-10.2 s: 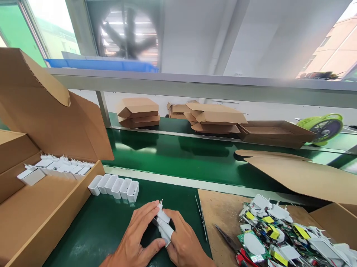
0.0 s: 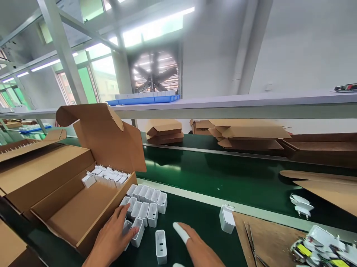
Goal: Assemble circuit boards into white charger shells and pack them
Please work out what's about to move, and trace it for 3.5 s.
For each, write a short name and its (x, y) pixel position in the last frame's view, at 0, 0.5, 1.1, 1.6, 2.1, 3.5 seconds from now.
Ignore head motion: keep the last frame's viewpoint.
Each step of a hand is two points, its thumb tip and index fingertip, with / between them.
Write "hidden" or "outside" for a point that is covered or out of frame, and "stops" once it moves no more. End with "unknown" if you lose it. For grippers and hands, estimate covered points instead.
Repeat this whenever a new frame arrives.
white charger shell: (161, 246) (169, 240) (192, 221) (198, 232) (196, 240) (200, 239)
white charger shell: (138, 231) (141, 229) (181, 234) (203, 207) (184, 198) (184, 198)
white charger shell: (126, 231) (129, 232) (161, 232) (185, 212) (168, 205) (168, 205)
white charger shell: hidden hidden hidden hidden (177, 217) (171, 236)
left hand: (132, 226)/(130, 205) (132, 223)/(131, 202) (164, 232)/(165, 201) (189, 199)/(183, 192) (190, 196)/(183, 193) (165, 222)/(172, 226)

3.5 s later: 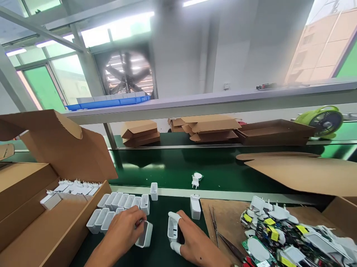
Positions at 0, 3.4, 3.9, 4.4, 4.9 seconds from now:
white charger shell: (173, 228) (167, 236) (168, 236) (166, 247) (166, 241)
white charger shell: (144, 234) (141, 223) stops
circuit board with plug cap: hidden (182, 249) (179, 231) (180, 224) (176, 232)
left hand: (138, 221)/(145, 224) (165, 252)/(167, 215) (166, 251)/(164, 215) outside/(168, 220) (164, 248)/(168, 219)
right hand: (181, 245)/(168, 222) (201, 264)/(183, 243) (191, 241)/(182, 218) (192, 237)/(187, 215) (192, 249)/(177, 223)

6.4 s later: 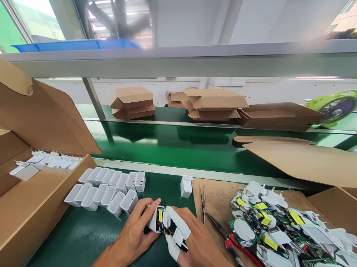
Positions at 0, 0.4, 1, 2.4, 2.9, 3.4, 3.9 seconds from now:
right hand: (179, 238)/(164, 209) (180, 233)/(167, 209) (180, 231)/(166, 207) (179, 234)/(165, 207) (179, 236)/(164, 206) (179, 234)/(165, 207) (178, 233)/(165, 207)

